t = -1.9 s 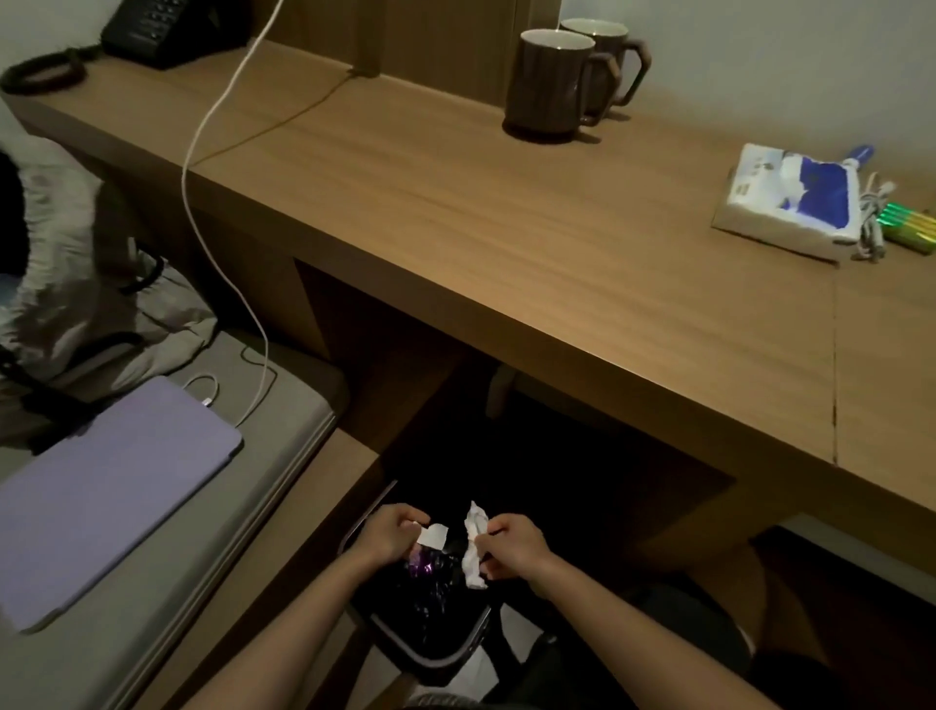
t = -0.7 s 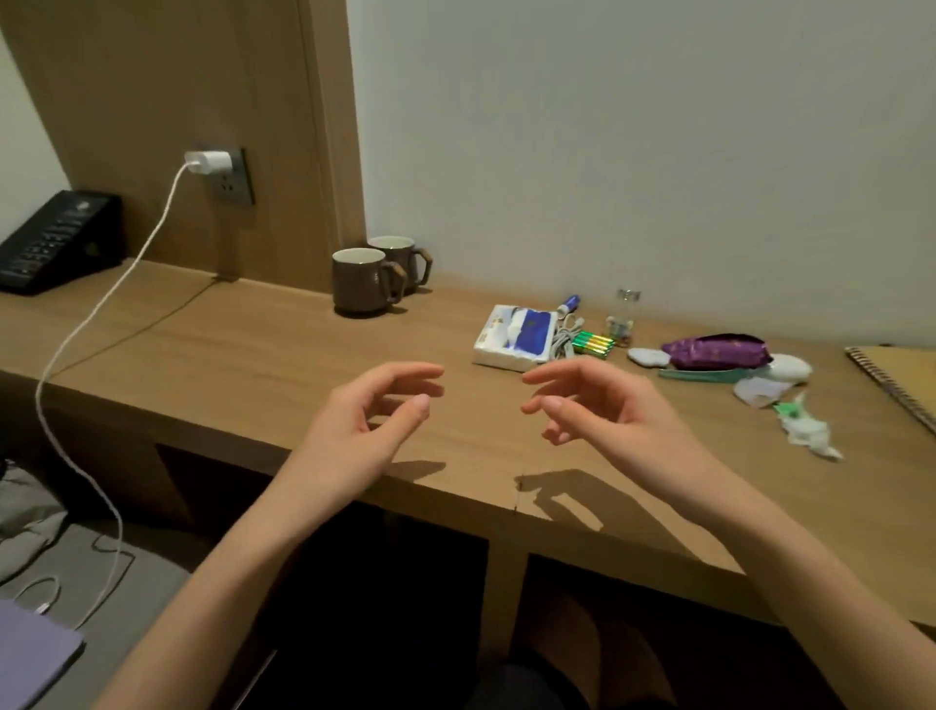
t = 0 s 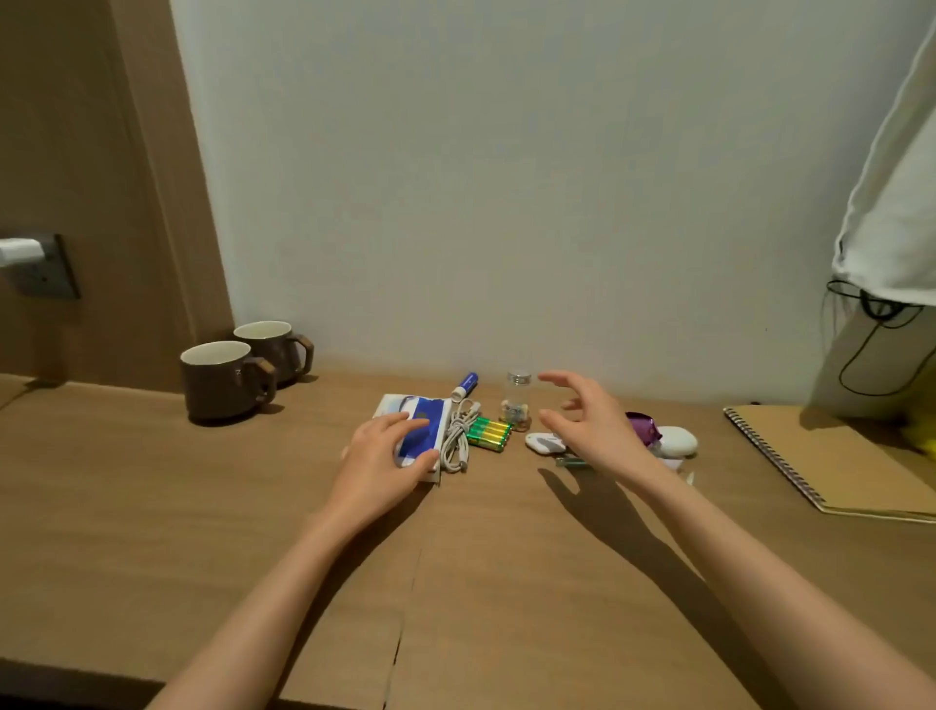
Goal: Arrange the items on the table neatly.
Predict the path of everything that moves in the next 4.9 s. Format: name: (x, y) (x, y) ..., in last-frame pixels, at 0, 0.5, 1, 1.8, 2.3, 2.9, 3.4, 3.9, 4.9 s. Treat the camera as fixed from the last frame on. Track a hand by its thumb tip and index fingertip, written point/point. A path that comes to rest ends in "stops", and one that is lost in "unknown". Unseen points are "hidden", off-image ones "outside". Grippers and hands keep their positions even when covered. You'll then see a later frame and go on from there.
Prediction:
blue and white tissue pack: (414, 429) (404, 430) (396, 430) (398, 441) (394, 416) (541, 357) (533, 397) (523, 395) (523, 395)
small clear bottle: (516, 401) (515, 394) (581, 415) (608, 417) stops
green and yellow battery pack: (488, 433) (488, 433) (488, 433) (485, 441) (500, 436) (543, 450) stops
blue lip balm tube: (465, 386) (465, 386) (465, 386) (465, 386) (465, 386) (465, 386) (465, 386) (445, 385) (406, 382)
coiled white cable: (458, 436) (458, 436) (458, 436) (458, 436) (458, 436) (458, 436) (458, 436) (458, 436) (452, 412)
left hand: (438, 448)/(427, 414) (430, 454)/(415, 422) (410, 441)/(406, 422) (362, 448)/(393, 426) (374, 442)/(399, 405) (522, 378)/(525, 354) (534, 392)/(527, 384) (504, 376)/(511, 367) (410, 402)/(415, 387)
right hand: (541, 407)/(538, 372) (501, 391)/(500, 362) (570, 405)/(566, 386) (474, 451)/(463, 419) (497, 449)/(488, 430) (545, 460)/(537, 445) (545, 457)/(537, 443) (546, 460)/(537, 443) (436, 438)/(428, 411)

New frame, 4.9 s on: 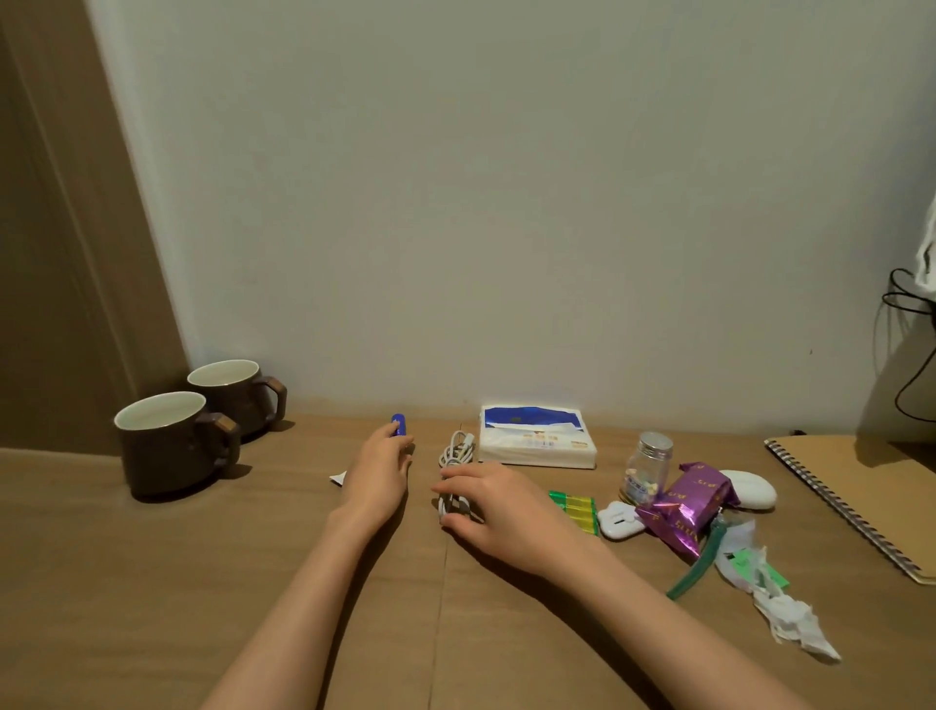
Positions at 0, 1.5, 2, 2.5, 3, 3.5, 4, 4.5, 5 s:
small clear bottle: (646, 468) (646, 468) (646, 464) (645, 460) (606, 410) stops
blue lip balm tube: (398, 426) (446, 421) stops
coiled white cable: (456, 468) (463, 441) stops
purple snack packet: (689, 508) (689, 508) (689, 508) (689, 508) (689, 508) (689, 508) (685, 509) (682, 507) (652, 448)
left hand: (404, 453)/(409, 432) (446, 438)/(449, 411) (435, 451)/(443, 422) (467, 450)/(450, 418) (465, 443)/(449, 412) (464, 441)/(450, 414) (465, 445)/(449, 414) (464, 449)/(453, 423) (463, 449)/(454, 422)
right hand: (439, 510)/(427, 473) (455, 468)/(455, 457) (601, 441)/(599, 401) (636, 451)/(630, 420) (603, 401)/(599, 373) (596, 405)/(604, 363) (670, 498)/(648, 467) (669, 527)/(645, 487) (646, 466)/(622, 444)

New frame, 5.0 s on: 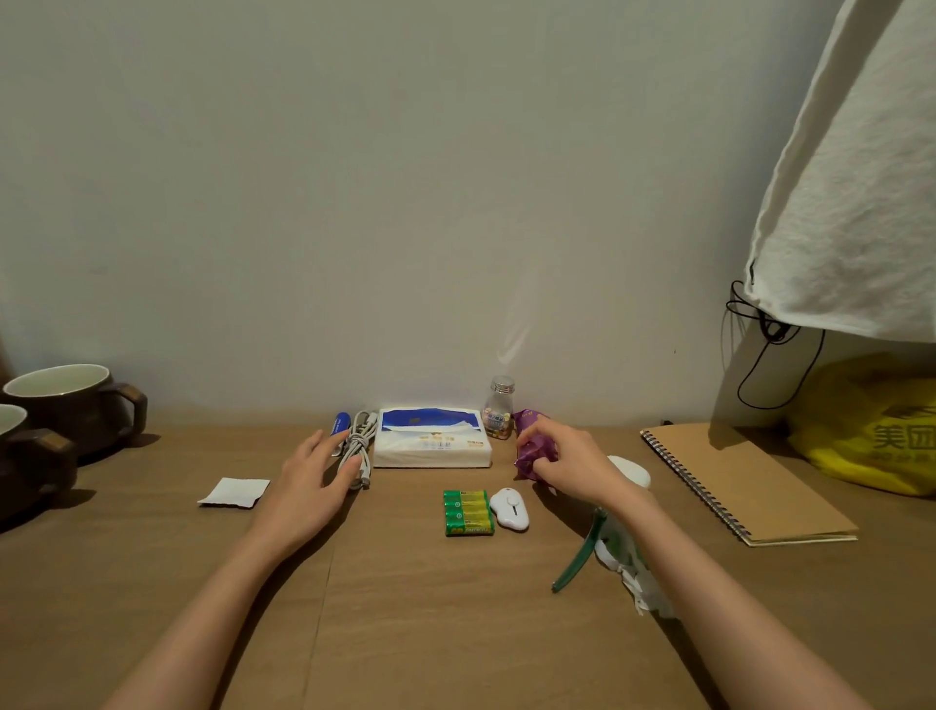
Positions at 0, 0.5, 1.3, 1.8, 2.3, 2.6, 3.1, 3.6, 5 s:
purple snack packet: (534, 444) (525, 436) (530, 423) (530, 423) (530, 423) (530, 423) (533, 423) (527, 422) (539, 437)
white oval case: (630, 471) (630, 471) (558, 435) (489, 430) (500, 445) stops
crumpled white tissue: (646, 591) (646, 591) (646, 591) (646, 591) (646, 591) (646, 591) (646, 591) (646, 591) (692, 590)
left hand: (356, 454)/(348, 427) (355, 455)/(347, 427) (355, 455)/(347, 426) (354, 454)/(349, 428) (354, 453)/(350, 426) (357, 451)/(348, 422) (371, 471)/(348, 420) (373, 481)/(348, 424) (616, 529)/(624, 474)
right hand: (536, 460)/(515, 440) (547, 448)/(509, 428) (553, 442)/(545, 408) (488, 430)/(487, 409) (495, 444)/(500, 424) (507, 465)/(495, 424) (536, 417)/(532, 399) (527, 434)/(537, 412) (669, 579)/(666, 577)

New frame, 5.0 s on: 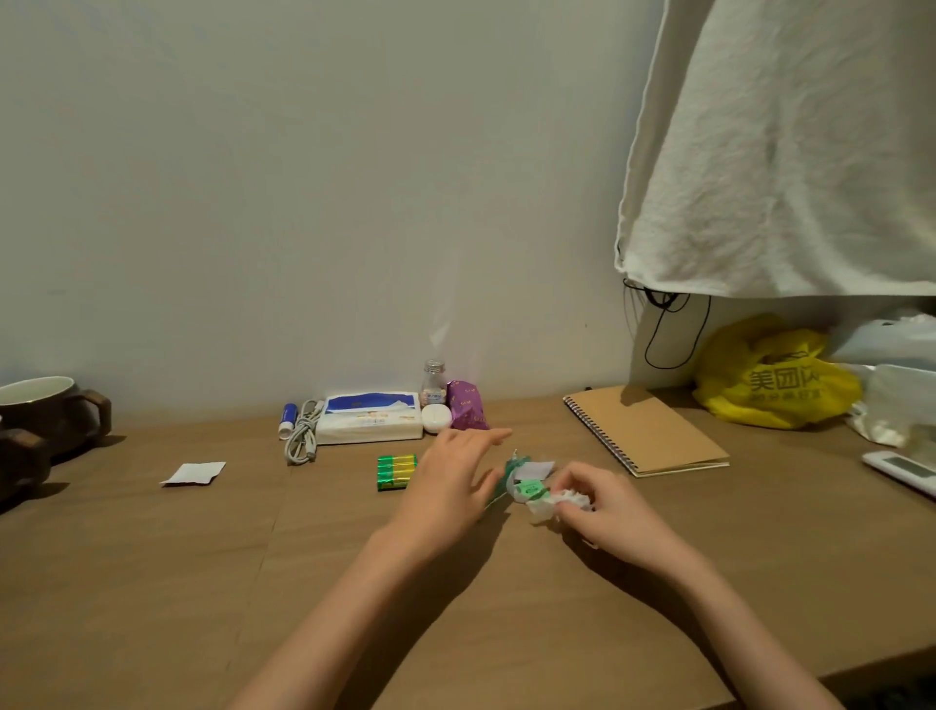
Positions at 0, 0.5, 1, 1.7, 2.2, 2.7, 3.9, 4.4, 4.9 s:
curled white paper strip: (529, 474) (540, 481) (517, 482) (201, 556) outside outside hidden hidden hidden
crumpled white tissue: (563, 504) (598, 476) (604, 475) (294, 533) outside outside hidden hidden hidden
white square wrapper: (193, 473) (193, 473) (193, 473) (193, 473) (193, 473) (193, 473) (193, 473) (193, 473) (215, 465)
left hand: (504, 463)/(512, 420) (547, 493)/(542, 461) (521, 480)/(535, 451) (175, 551)/(213, 508) outside outside outside (199, 485)/(184, 449) (233, 479)/(216, 462)
right hand: (553, 501)/(549, 499) (597, 469)/(590, 483) (601, 475)/(591, 480) (275, 548)/(273, 545) outside outside outside (435, 481)/(417, 466) (531, 460)/(525, 440)

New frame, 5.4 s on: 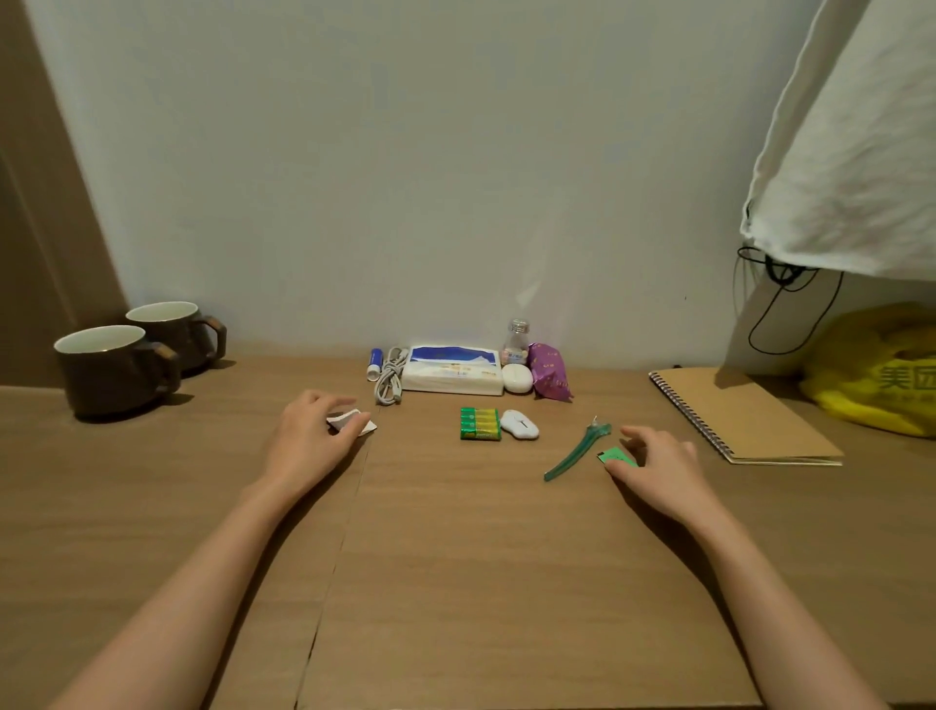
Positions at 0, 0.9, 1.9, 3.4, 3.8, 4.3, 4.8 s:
long green hair clip: (576, 452) (576, 452) (576, 452) (576, 452) (576, 452) (568, 463) (560, 439)
white square wrapper: (351, 423) (349, 426) outside hidden hidden hidden hidden
green square wrapper: (617, 458) (607, 443) outside hidden hidden hidden hidden
left hand: (364, 410)/(354, 396) (354, 434)/(349, 395) outside (171, 686)/(213, 605) (425, 468)/(433, 423) (486, 443)/(473, 389) (485, 435)/(471, 390)
right hand: (602, 458)/(620, 422) (603, 439)/(596, 422) outside (285, 684)/(240, 633) (554, 476)/(530, 447) (578, 456)/(561, 442) (577, 442)/(566, 437)

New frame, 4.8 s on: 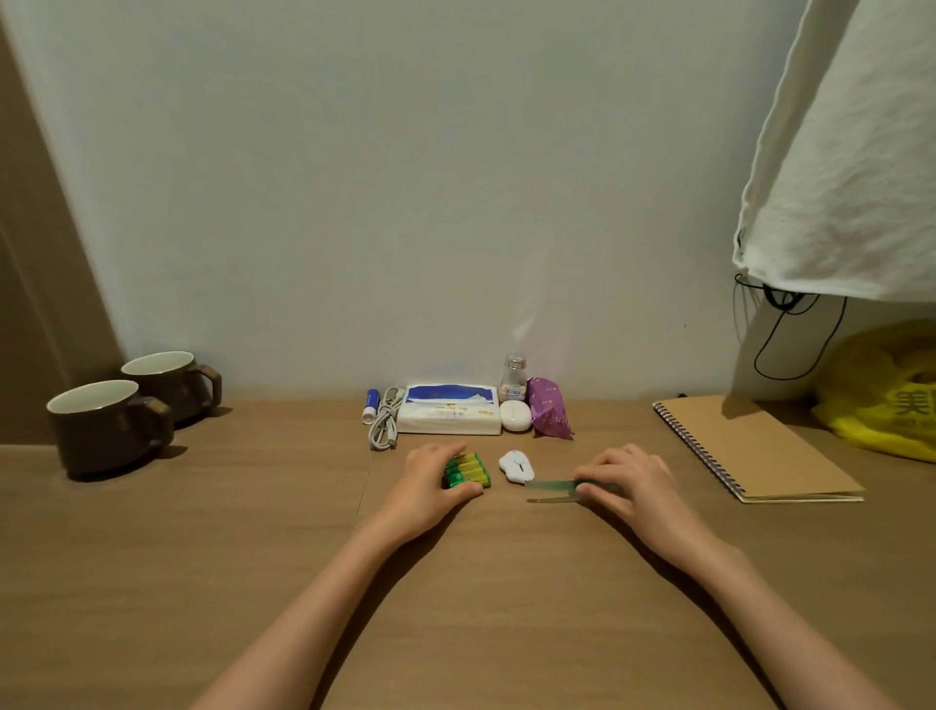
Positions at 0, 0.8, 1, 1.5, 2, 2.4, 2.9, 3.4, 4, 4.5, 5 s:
green and yellow battery pack: (467, 471) (402, 482) (399, 481) (386, 457) (345, 445) (352, 431) (352, 433) (339, 431) (355, 420) (362, 406) (361, 404)
blue lip balm tube: (370, 405) (370, 405) (370, 405) (370, 405) (370, 405) (370, 405) (370, 405) (343, 404) (342, 401) (339, 397) (330, 404)
white cloud-shaped cutter: (516, 467) hidden hidden hidden (498, 464) (478, 446) (447, 440) stops
long green hair clip: (557, 486) (422, 440) (431, 439) (423, 432) stops
left hand: (481, 481)/(466, 432) (415, 493)/(408, 445) (413, 494)/(405, 445) (395, 470)/(387, 425) (356, 444)/(326, 420) (368, 425)/(344, 405) (361, 440)/(358, 409) (359, 432)/(328, 403) (364, 426)/(350, 404) (367, 409)/(360, 391) (334, 401)/(316, 384)
right hand: (576, 485)/(565, 480) (435, 434)/(435, 433) (443, 436)/(439, 431) (476, 433)/(476, 415) (484, 468)/(485, 450) (468, 451)/(468, 431) (436, 447)/(437, 426) stops

